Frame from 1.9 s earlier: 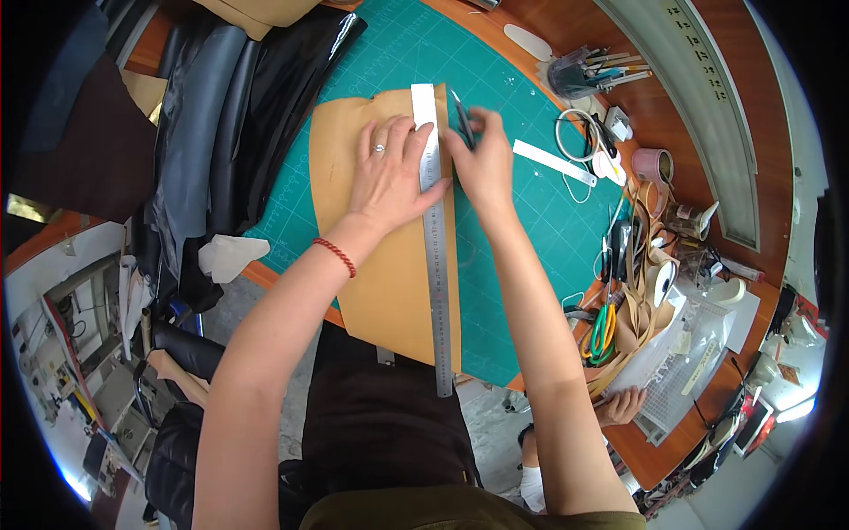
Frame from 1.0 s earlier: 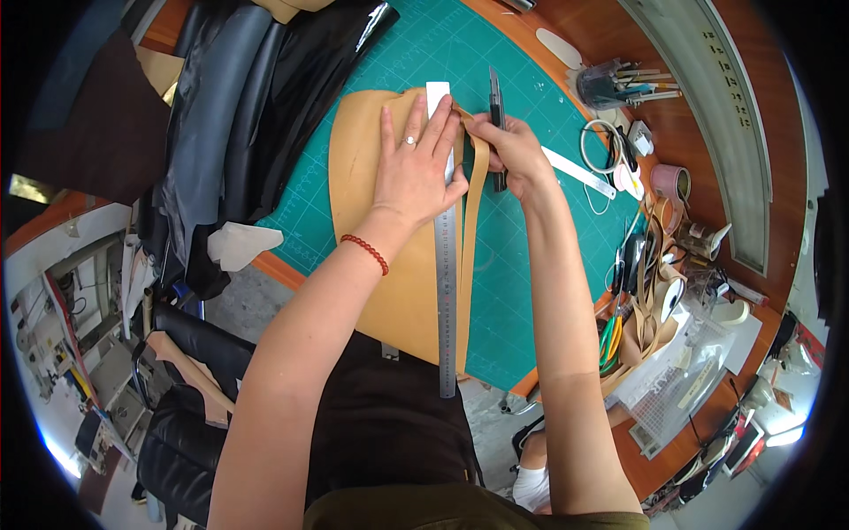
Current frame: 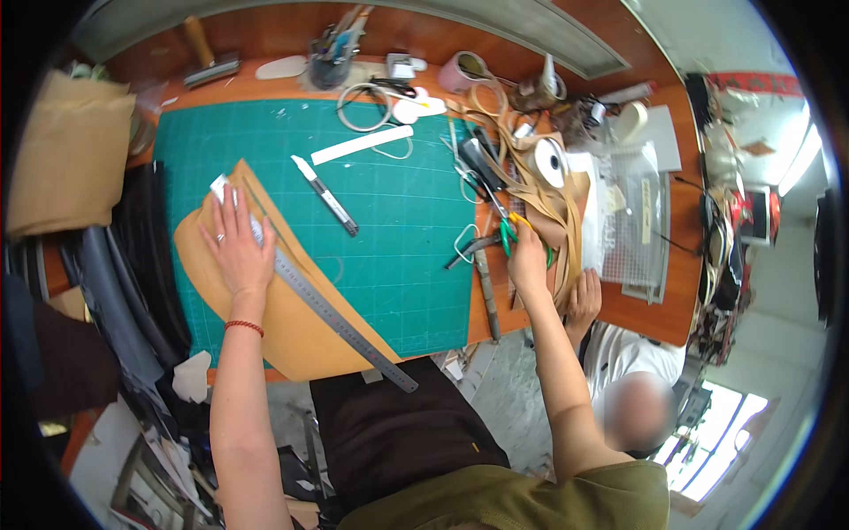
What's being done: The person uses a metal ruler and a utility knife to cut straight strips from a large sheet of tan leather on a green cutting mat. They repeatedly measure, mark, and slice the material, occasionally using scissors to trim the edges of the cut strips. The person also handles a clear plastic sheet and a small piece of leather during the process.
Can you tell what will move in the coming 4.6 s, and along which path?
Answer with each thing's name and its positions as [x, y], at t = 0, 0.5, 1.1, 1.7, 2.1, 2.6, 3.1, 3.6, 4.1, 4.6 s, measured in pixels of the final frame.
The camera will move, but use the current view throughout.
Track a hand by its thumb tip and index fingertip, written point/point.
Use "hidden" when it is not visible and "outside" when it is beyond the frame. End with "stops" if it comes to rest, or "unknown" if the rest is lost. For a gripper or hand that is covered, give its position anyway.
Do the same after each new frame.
long metal ruler: [308, 291] [312, 297] [308, 300] [304, 302] [295, 293] [304, 298] [449, 412] stops
clear plastic folders: [626, 219] [626, 219] [626, 219] [626, 219] [597, 194] [670, 264] [459, 365] [404, 408] [406, 418] [381, 397]
bunch of tan leather strips: [550, 205] [526, 198] [526, 205] [526, 210] [532, 220] stops
right hand: [513, 247]/[515, 226] [539, 222]/[579, 187] [517, 225]/[558, 204] [520, 226]/[558, 206] [605, 222]/[618, 209] [678, 322]/[678, 306] [544, 366]/[529, 356] [512, 409]/[495, 384] [503, 420]/[496, 389] [538, 378]/[544, 331]

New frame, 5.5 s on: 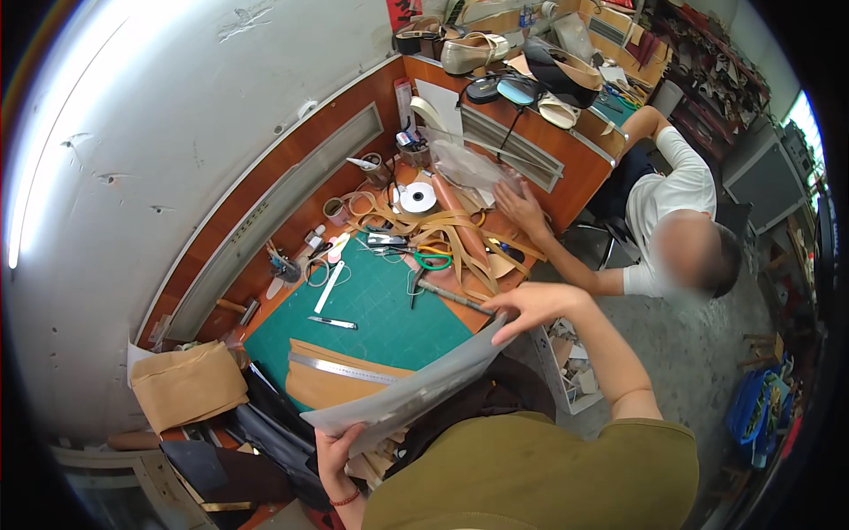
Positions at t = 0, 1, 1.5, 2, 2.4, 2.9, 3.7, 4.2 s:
long metal ruler: [352, 372] [352, 372] [352, 372] [352, 372] [352, 372] [352, 372] [352, 372] [294, 361]
clear plastic folders: [414, 390] [361, 327] [397, 280] [385, 332] [419, 327] [499, 164] [516, 169] [469, 204]
left hand: [360, 427]/[355, 413] [299, 413]/[313, 387] [298, 399]/[314, 374] [302, 414]/[316, 379] [327, 391]/[335, 373] [353, 419]/[361, 413] [315, 364]/[306, 361] [301, 353]/[294, 354]
right hand: [500, 335]/[483, 302] [467, 277]/[456, 271] [531, 219]/[517, 208] [451, 288]/[444, 298] [478, 315]/[456, 290] [540, 195]/[540, 185] [559, 209]/[565, 225] [393, 277]/[390, 275]

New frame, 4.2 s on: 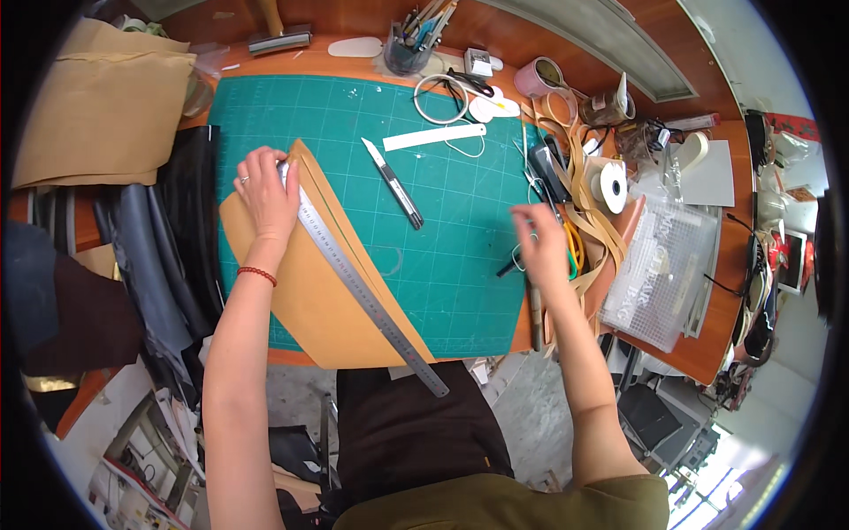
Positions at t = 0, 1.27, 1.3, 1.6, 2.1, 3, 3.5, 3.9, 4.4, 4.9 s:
tan leather sheet: [325, 278] [325, 278] [325, 278] [325, 278] [325, 278] [325, 278] [325, 278] [325, 278] [316, 278] [336, 257]
long metal ruler: [352, 278] [345, 265] [345, 264] [348, 267] [348, 269] [347, 273] [345, 285] [340, 242] [388, 253] [484, 189]
green and yellow scissors: [568, 241] [371, 216] [372, 215] [360, 208] [348, 199] [451, 209] [499, 234] stops
left hand: [294, 164]/[282, 157] [301, 149]/[298, 147] stops
right hand: [522, 223]/[521, 215] [351, 214]/[380, 239] [354, 213]/[383, 239] [346, 206]/[377, 232] [336, 190]/[359, 225] [433, 213]/[446, 230] [426, 325]/[438, 305] [419, 365]/[403, 324] [456, 347]/[448, 330] [489, 344]/[493, 338]

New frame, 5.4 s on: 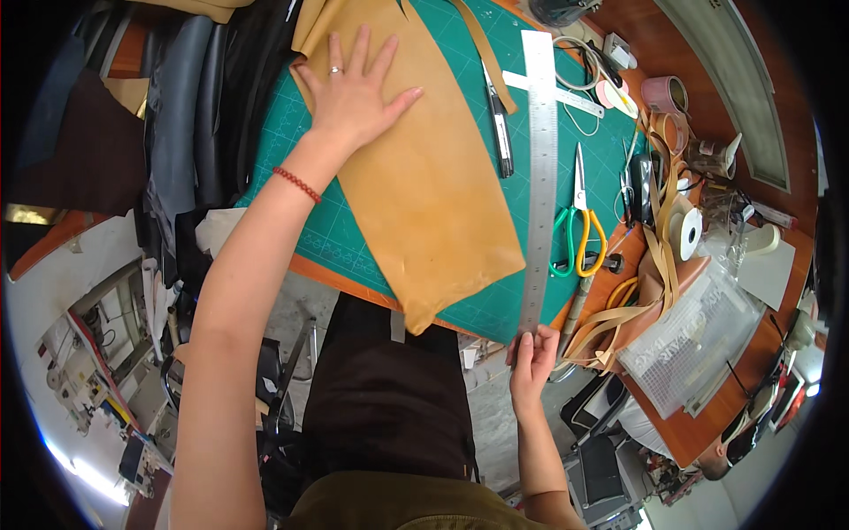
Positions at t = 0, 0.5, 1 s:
tan leather sheet: [411, 166] [403, 189] [403, 189]
long metal ruler: [541, 192] [457, 180] [449, 179]
left hand: [417, 109]/[401, 54] [422, 107]/[402, 73] [413, 104]/[417, 72]
right hand: [525, 334]/[527, 330] [484, 302]/[487, 299] [479, 300]/[485, 297]

